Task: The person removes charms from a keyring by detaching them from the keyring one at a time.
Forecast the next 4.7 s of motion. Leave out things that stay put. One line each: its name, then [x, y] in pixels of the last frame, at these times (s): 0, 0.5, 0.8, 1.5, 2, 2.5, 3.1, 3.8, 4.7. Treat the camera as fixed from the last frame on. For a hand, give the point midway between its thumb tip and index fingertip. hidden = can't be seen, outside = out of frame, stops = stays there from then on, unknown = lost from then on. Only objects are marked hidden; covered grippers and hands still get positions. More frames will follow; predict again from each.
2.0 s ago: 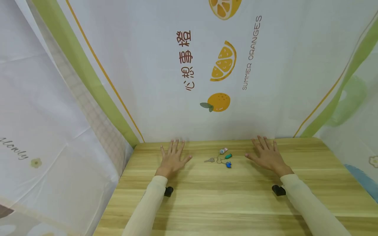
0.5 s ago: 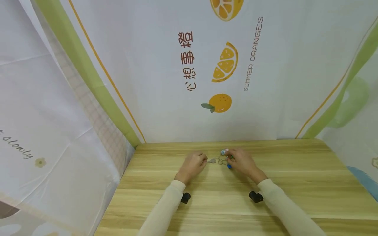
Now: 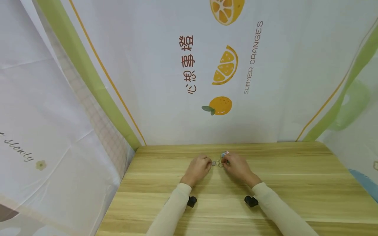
left hand: [209, 164] [212, 164] [214, 165] [214, 166] [214, 167] [213, 166] [213, 165] [212, 161] [213, 155]
right hand: [220, 165] [219, 166] [218, 167] [218, 168] [218, 168] [219, 167] [218, 166] [217, 163] [216, 154]

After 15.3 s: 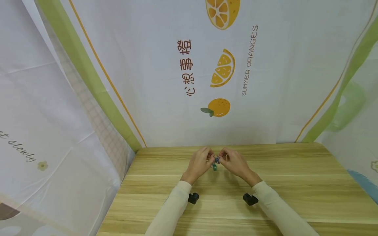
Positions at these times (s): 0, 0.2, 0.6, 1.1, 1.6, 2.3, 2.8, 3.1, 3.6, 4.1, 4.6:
blue charm with clasp: [217, 160] [218, 158] [221, 160] [228, 159] [237, 158] [246, 156] [252, 156] [256, 157] [261, 158] [264, 160] [265, 160]
right hand: [217, 158] [218, 157] [221, 156] [228, 154] [237, 152] [247, 150] [255, 150] [258, 151] [264, 154] [270, 155] [276, 160]

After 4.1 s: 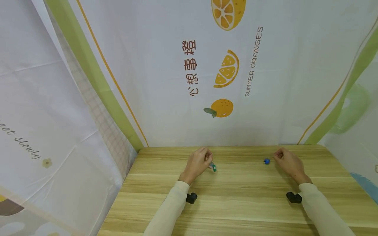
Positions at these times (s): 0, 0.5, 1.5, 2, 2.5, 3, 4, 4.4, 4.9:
right hand: [272, 157] [279, 161] [273, 160] [248, 155] [221, 159] [214, 161] stops

